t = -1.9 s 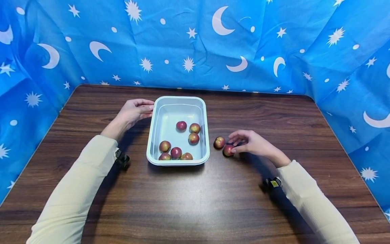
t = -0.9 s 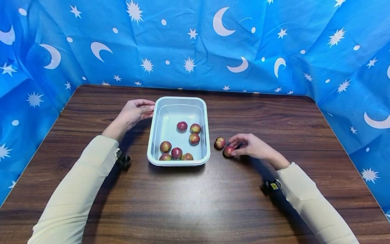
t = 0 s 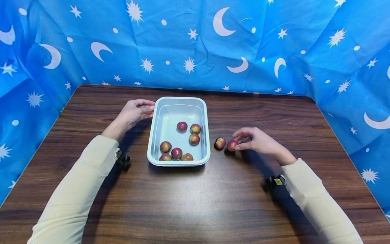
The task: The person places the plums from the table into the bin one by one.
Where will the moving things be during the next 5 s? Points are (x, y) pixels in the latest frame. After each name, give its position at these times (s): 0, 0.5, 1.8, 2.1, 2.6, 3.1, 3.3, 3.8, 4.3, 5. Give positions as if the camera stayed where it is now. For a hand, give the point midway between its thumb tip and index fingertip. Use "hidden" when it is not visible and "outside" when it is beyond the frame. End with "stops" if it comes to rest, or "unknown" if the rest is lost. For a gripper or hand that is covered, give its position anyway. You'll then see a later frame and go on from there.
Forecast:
red-yellow plum: (232, 146) (232, 136) (209, 121) (202, 121) (195, 148) stops
right hand: (233, 143) (232, 132) (208, 117) (201, 117) (194, 121) (199, 120) (201, 119) (211, 118) (220, 118) (222, 130)

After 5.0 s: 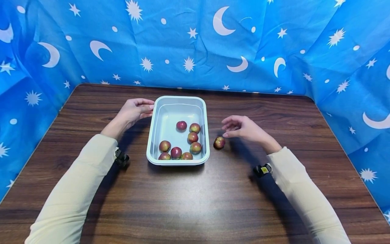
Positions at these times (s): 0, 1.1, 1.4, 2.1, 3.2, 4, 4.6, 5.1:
red-yellow plum: (219, 142) (219, 142) (220, 142) (220, 143) (222, 129) (214, 115) (203, 106) (193, 110)
right hand: (221, 129) (218, 139) (217, 139) (217, 139) (220, 125) (211, 111) (199, 102) (190, 105)

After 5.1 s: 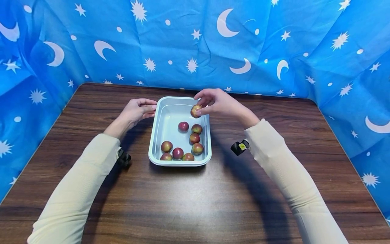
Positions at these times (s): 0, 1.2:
red-yellow plum: (196, 111) (180, 142)
right hand: (193, 106) (201, 105)

